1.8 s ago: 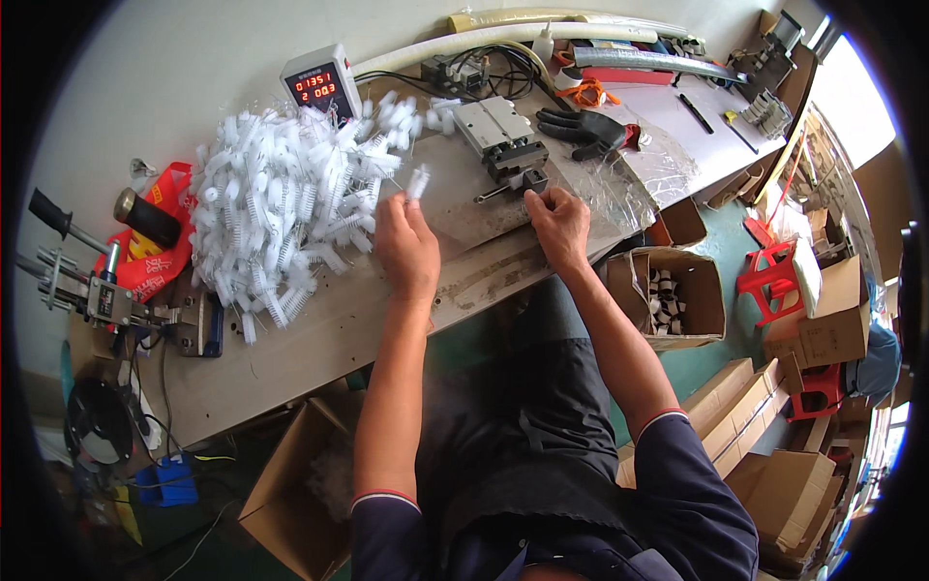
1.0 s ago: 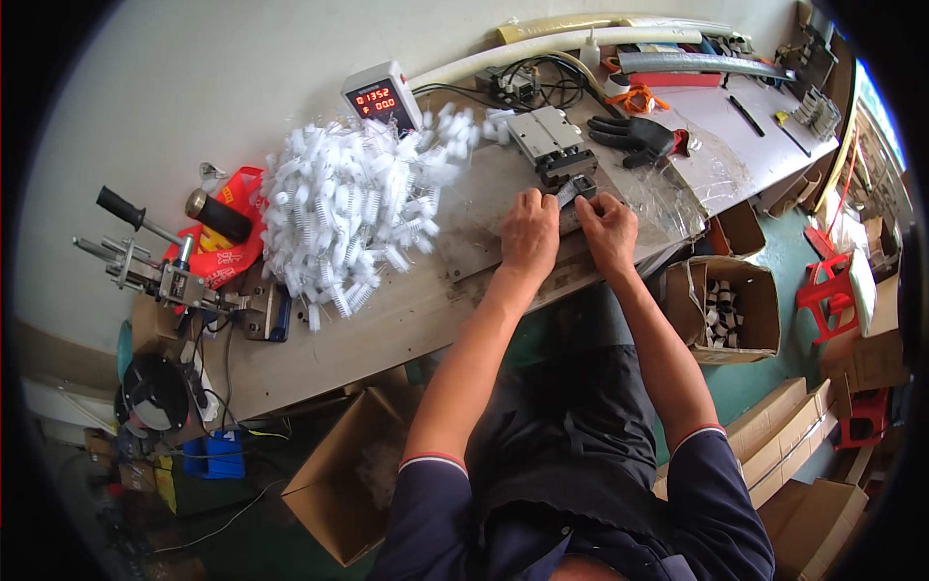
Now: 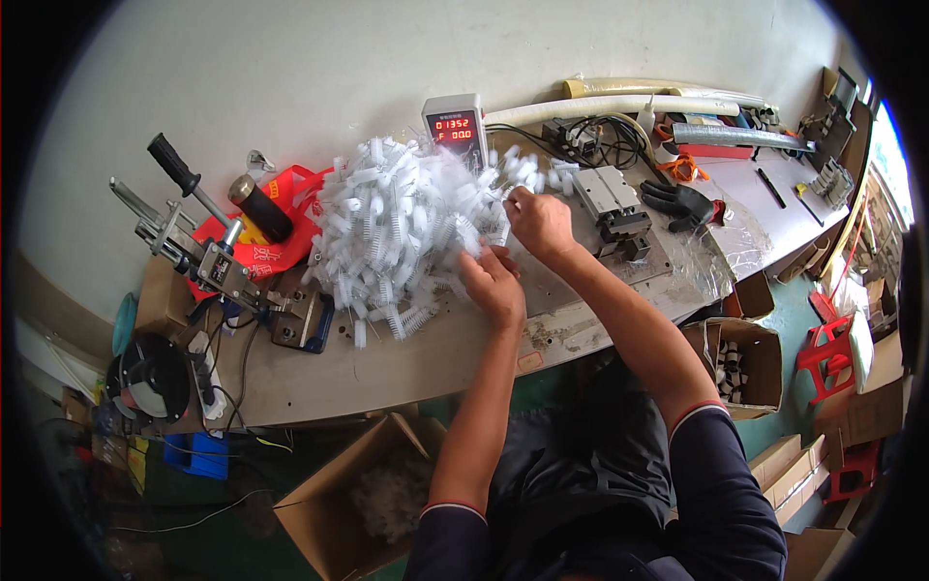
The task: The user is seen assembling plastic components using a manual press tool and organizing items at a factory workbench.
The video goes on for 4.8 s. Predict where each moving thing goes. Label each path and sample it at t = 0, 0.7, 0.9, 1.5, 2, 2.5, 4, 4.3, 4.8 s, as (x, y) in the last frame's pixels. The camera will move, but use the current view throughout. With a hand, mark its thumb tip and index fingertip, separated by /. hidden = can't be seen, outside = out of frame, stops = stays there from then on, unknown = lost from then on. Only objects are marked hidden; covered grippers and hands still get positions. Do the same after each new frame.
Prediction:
bunch of white bristle brushes: (467, 238) (474, 234) (478, 235) (492, 233) (497, 234) (583, 250) (486, 239) (482, 240) (491, 238)
white bristle brush: hidden (571, 275) (597, 272) (629, 254) (628, 251) hidden hidden hidden hidden
white bristle brush: hidden hidden hidden hidden hidden hidden hidden (569, 253) (626, 255)
left hand: (485, 247)/(487, 242) (489, 244)/(491, 242) (492, 244)/(494, 242) (505, 246)/(507, 241) (504, 246)/(502, 236) (564, 263)/(564, 249) (500, 241)/(504, 238) (496, 245)/(498, 238) (504, 245)/(507, 238)
right hand: (507, 206)/(513, 202) (587, 287)/(592, 290) (609, 291)/(613, 293) (635, 271)/(637, 274) (635, 267)/(637, 271) (629, 262)/(634, 269) (524, 232)/(531, 235) (578, 281)/(581, 283) (633, 278)/(635, 281)

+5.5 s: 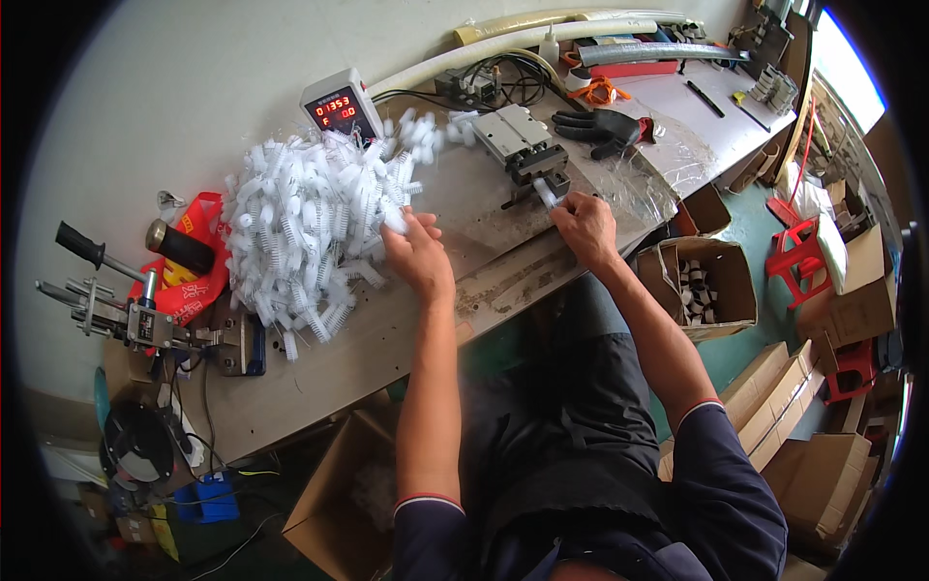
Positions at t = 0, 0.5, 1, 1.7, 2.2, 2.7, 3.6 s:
bunch of white bristle brushes: (392, 214) (409, 209) (528, 192) (444, 192) (397, 213) (381, 223) (402, 214)
left hand: (407, 215)/(413, 209) (419, 212)/(417, 207) (506, 213)/(505, 196) (461, 211)/(461, 209) (415, 212)/(422, 210) (396, 224)/(401, 220) (416, 213)/(423, 211)
right hand: (557, 213)/(560, 216) (553, 204)/(559, 211) (549, 202)/(558, 212) (525, 215)/(535, 219) (427, 183)/(435, 182) (403, 188)/(414, 184) (486, 220)/(499, 220)

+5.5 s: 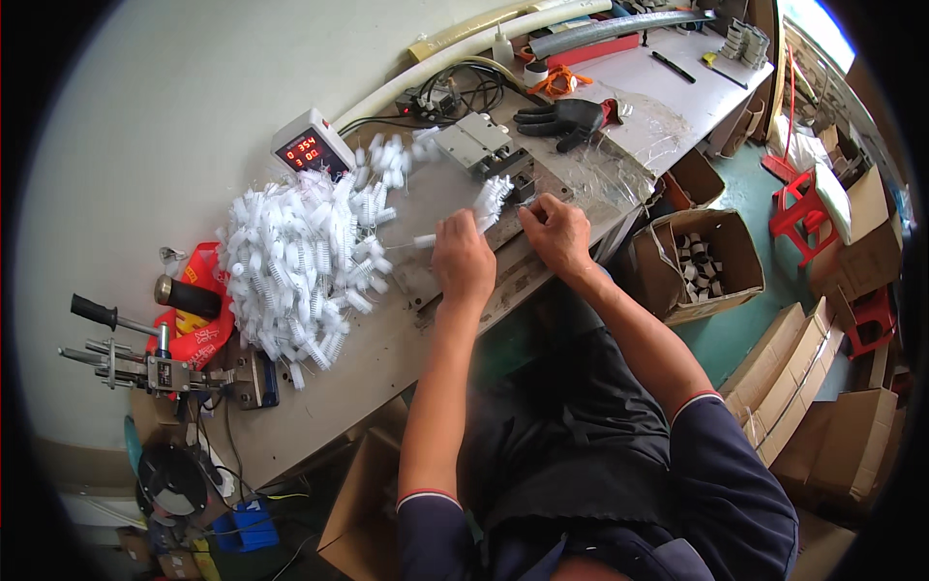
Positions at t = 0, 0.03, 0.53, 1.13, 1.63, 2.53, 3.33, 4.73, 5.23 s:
bunch of white bristle brushes: (491, 200) (493, 199) (511, 196) (373, 229) (372, 228) (379, 224) (383, 223) (388, 219) (353, 254)
white bristle brush: (424, 241) (424, 241) (424, 241) (424, 241) (433, 215) (515, 201) (505, 197) hidden hidden
left hand: (476, 231)/(469, 216) (479, 229)/(474, 216) (489, 220)/(488, 214) (390, 235)/(383, 228) (386, 236)/(382, 232) (394, 234)/(390, 227) (394, 235)/(389, 228) (406, 229)/(412, 227) (367, 250)/(379, 247)
right hand: (524, 212)/(533, 215) (523, 212)/(533, 216) (524, 213)/(532, 217) (482, 240)/(487, 235) (440, 243)/(444, 237) (538, 215)/(544, 216) (527, 207)/(535, 211) (510, 215)/(520, 218) (407, 220)/(414, 217)

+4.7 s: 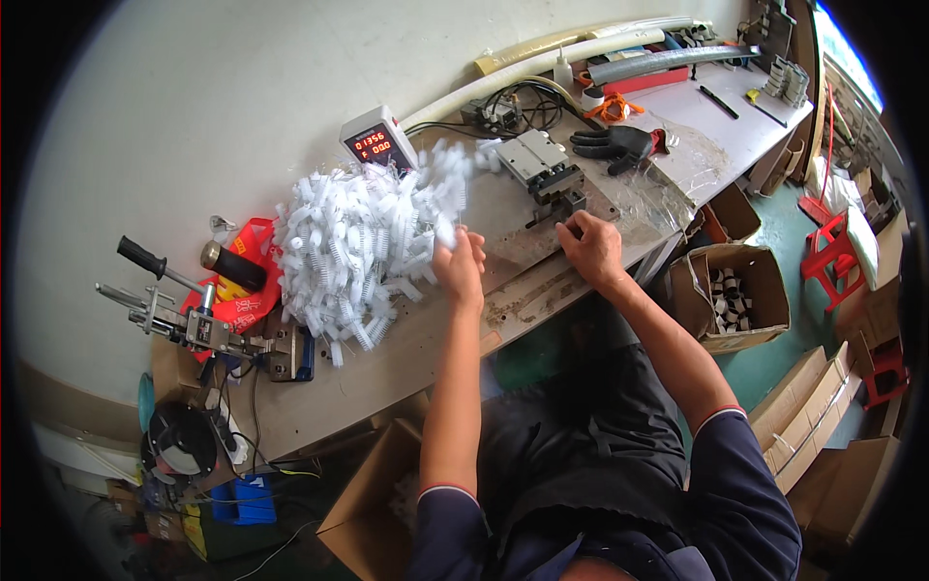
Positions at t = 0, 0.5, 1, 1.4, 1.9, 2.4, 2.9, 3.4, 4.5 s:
bunch of white bristle brushes: (446, 219) (409, 247) (386, 271) (395, 264) (415, 241) (421, 238) (462, 224) (469, 222) (476, 221)
white bristle brush: hidden hidden hidden hidden (481, 250) (522, 243) (567, 216) (566, 212) hidden
left hand: (462, 230)/(467, 229) (423, 245)/(434, 244) (403, 264)/(414, 263) (411, 257)/(422, 257) (427, 244)/(432, 238) (438, 243)/(438, 239) (472, 245)/(473, 238) (474, 241)/(472, 235) (481, 243)/(474, 240)
right hand: (559, 228)/(568, 232) (464, 222)/(470, 220) (421, 237)/(429, 227) (450, 226)/(456, 228) (505, 257)/(515, 257) (540, 266)/(548, 267) (584, 240)/(590, 243) (582, 235)/(586, 238) (572, 227)/(582, 233)

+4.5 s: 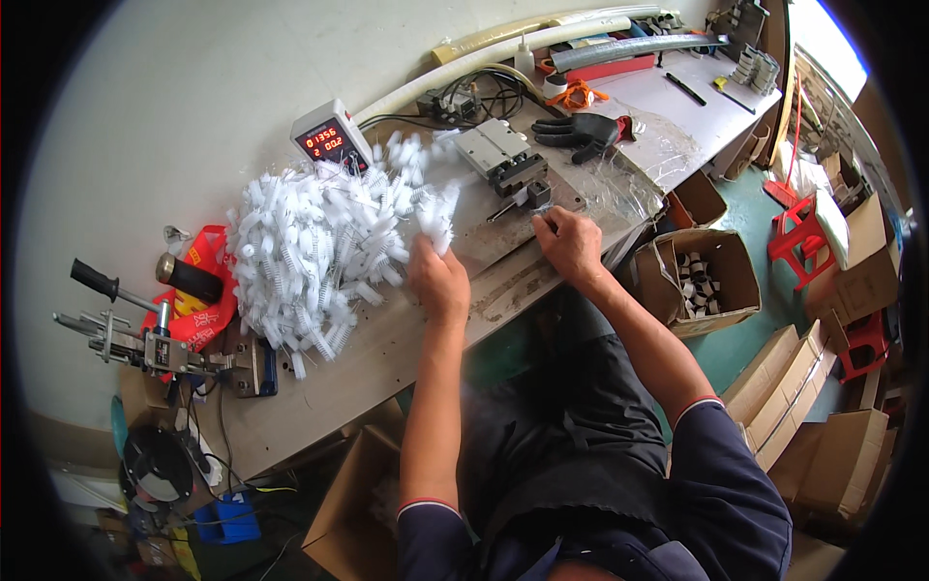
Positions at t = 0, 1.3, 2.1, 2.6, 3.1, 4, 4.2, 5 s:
bunch of white bristle brushes: (437, 216) (445, 200) (443, 188) (394, 219) (406, 215) (407, 213) (414, 212) (442, 202)
left hand: (443, 239)/(435, 237) (463, 218)/(469, 218) (439, 215)/(432, 210) (409, 220)/(417, 223) (417, 219)/(418, 217) (424, 219)/(426, 218) (428, 219)/(430, 216) (449, 225)/(443, 217)
right hand: (538, 218)/(548, 224) (537, 223)/(548, 232) (533, 223)/(547, 232) (462, 213)/(470, 210) (462, 207)/(461, 201) (544, 221)/(546, 212) (544, 218)/(546, 211) (538, 209)/(546, 207)

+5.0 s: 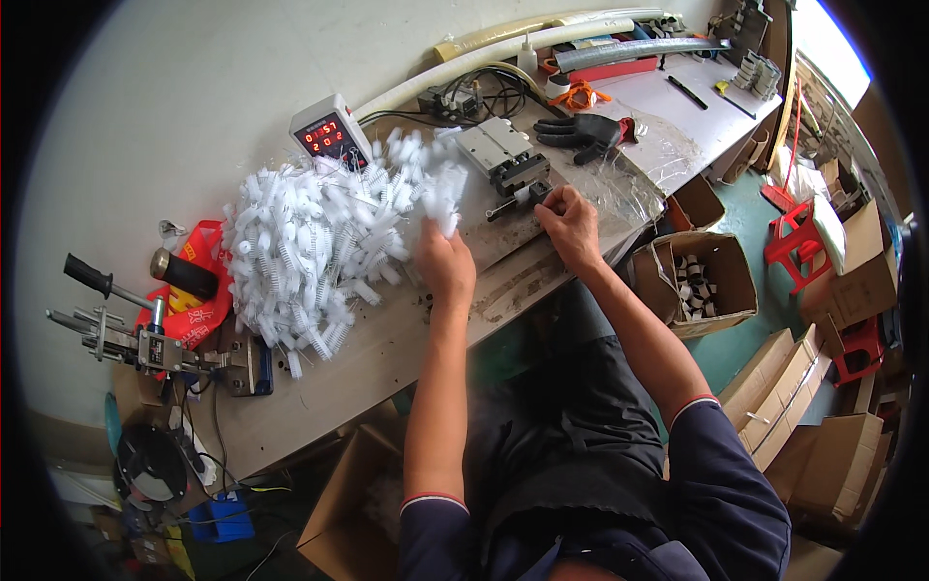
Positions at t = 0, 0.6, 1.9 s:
bunch of white bristle brushes: (443, 200) (520, 196) (375, 247)
left hand: (449, 223)/(443, 216) (498, 223)/(495, 214) (392, 244)/(406, 241)
right hand: (539, 209)/(548, 207) (536, 212)/(542, 206) (407, 217)/(403, 210)

